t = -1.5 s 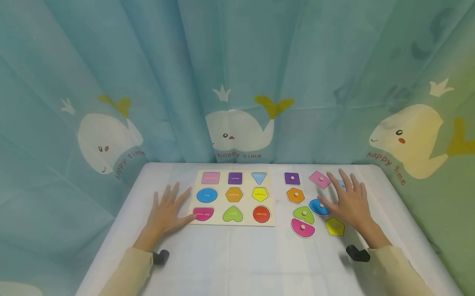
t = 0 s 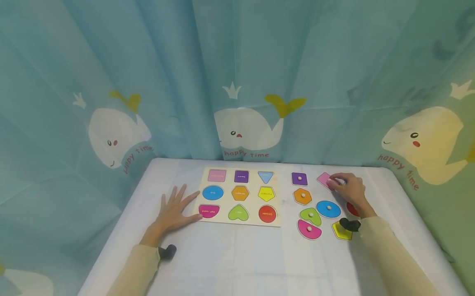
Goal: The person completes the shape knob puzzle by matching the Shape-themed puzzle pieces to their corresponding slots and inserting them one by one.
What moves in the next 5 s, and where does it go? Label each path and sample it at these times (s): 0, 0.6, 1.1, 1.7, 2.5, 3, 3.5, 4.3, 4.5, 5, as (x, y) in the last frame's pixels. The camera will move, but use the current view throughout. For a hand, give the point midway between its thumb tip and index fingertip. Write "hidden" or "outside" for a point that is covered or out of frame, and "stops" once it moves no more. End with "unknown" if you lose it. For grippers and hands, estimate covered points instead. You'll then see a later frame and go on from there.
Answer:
pink rectangle puzzle piece: (327, 181) (327, 181) (327, 181) (329, 177) (306, 170) (280, 167) (256, 167) (226, 171) (221, 173) (217, 176)
right hand: (331, 180) (333, 182) (332, 182) (333, 177) (309, 169) (282, 168) (257, 168) (226, 172) (221, 174) (217, 176)

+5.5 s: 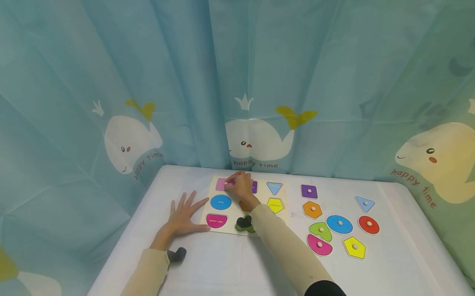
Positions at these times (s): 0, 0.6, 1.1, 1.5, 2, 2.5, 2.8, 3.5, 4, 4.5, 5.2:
right hand: (225, 184) (225, 183) (228, 180) (240, 179) (271, 181) (302, 180) (312, 181) (310, 187) (310, 192) (310, 192) (308, 187)

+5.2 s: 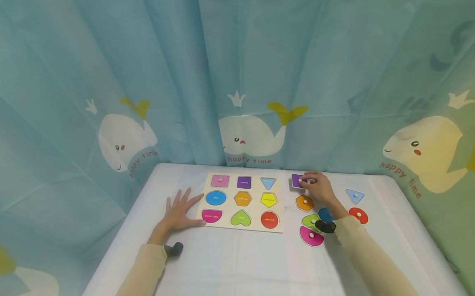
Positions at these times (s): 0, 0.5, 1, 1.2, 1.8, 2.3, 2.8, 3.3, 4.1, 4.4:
purple square puzzle piece: (299, 181) (286, 177) (268, 176) (261, 176) (246, 180) stops
right hand: (301, 182) (287, 178) (269, 177) (262, 177) (247, 181) (243, 183) (244, 183) (244, 183) (254, 176) (269, 172)

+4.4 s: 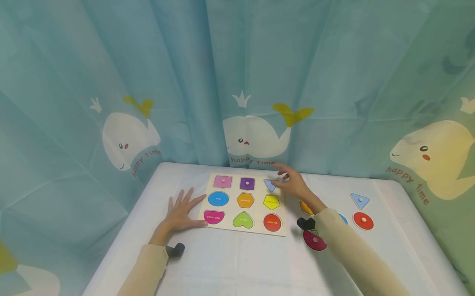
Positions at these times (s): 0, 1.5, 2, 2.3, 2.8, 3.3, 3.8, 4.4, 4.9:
light blue triangle puzzle piece: (360, 200) (360, 200) (360, 200) (360, 200) (360, 200) (359, 200) (357, 194) (337, 184) (316, 178)
right hand: (273, 174) (365, 191) (362, 198) (363, 202) (364, 202) (365, 202) (361, 196) (339, 186) (320, 180)

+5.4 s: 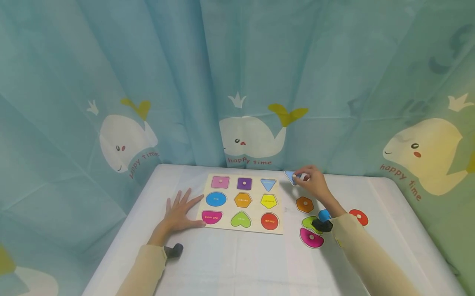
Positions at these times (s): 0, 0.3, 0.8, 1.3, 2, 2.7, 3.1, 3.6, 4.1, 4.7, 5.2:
light blue triangle puzzle piece: (292, 176) (282, 176) (270, 179) (268, 182) stops
right hand: (295, 178) (283, 178) (272, 182) (270, 184) (269, 185) (268, 183) (269, 184) (282, 184) (304, 190) (329, 201) (327, 215)

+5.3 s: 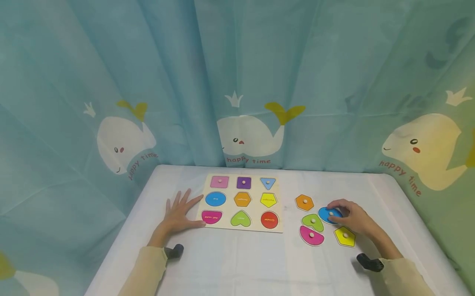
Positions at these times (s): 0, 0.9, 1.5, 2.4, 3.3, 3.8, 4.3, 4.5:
blue oval puzzle piece: (330, 215) (331, 215) (329, 208) (300, 183) (257, 179) (235, 188) (219, 196) (217, 196)
right hand: (328, 214) (330, 216) (329, 207) (300, 183) (258, 179) (235, 188) (220, 196) (217, 196)

